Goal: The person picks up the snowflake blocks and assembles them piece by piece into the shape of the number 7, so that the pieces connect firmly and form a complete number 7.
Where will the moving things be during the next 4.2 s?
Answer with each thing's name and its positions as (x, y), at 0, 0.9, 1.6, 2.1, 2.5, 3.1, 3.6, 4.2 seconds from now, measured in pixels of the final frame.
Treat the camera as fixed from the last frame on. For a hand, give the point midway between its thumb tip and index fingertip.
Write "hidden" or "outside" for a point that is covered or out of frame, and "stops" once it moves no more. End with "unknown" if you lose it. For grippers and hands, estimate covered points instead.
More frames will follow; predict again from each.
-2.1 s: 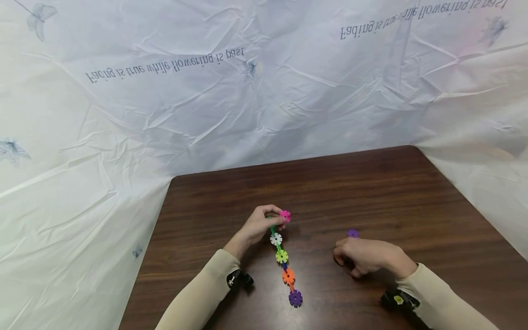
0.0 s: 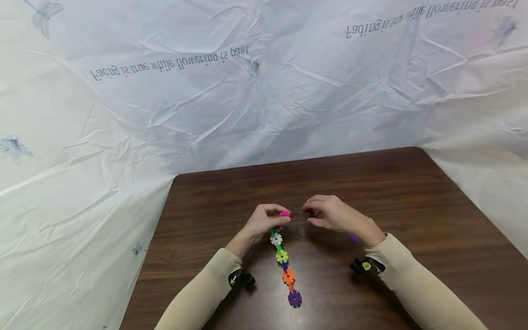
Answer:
brown snowflake block: (309, 213) (303, 210) (299, 212) (298, 213) (297, 213) (297, 212) (296, 211) (293, 209)

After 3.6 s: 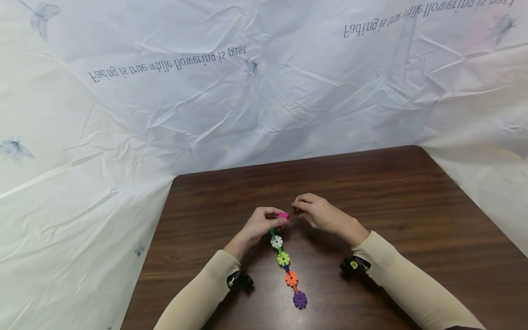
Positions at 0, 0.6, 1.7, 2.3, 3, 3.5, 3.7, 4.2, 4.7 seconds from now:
multicolored snowflake block chain: (284, 259) (283, 257) (285, 247) (284, 248) (281, 249) stops
brown snowflake block: (295, 211) (292, 208) (279, 203) (274, 210) stops
purple snowflake block: (356, 236) (356, 236) (356, 236) (358, 236) (356, 236) (356, 235) (355, 235) (351, 233) (344, 236)
left hand: (290, 220) (286, 220) (272, 219) (268, 223) (264, 225) (262, 224) (264, 221) (285, 229) (310, 257)
right hand: (298, 212) (305, 210) (350, 235) (355, 239) (357, 241) (355, 240) (354, 238) (349, 236) (343, 238)

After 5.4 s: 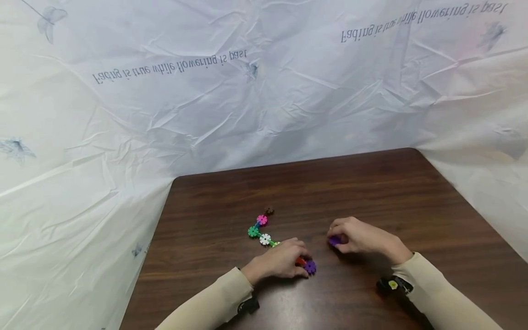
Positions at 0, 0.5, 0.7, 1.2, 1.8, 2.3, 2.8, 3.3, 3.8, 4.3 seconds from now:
multicolored snowflake block chain: (278, 247) (276, 243) (276, 240) (275, 235) (273, 231) stops
brown snowflake block: (270, 211) (265, 210) (262, 210) (258, 208) (254, 208) (253, 208) (251, 209) (249, 209) stops
purple snowflake block: (335, 240) (327, 239) (322, 236) (317, 231) (313, 224) stops
left hand: (313, 271) (313, 255) (313, 249) (312, 239) (309, 232) (308, 230) stops
right hand: (333, 244) (326, 242) (323, 240) (319, 235) (315, 227) (315, 226) (313, 226) stops

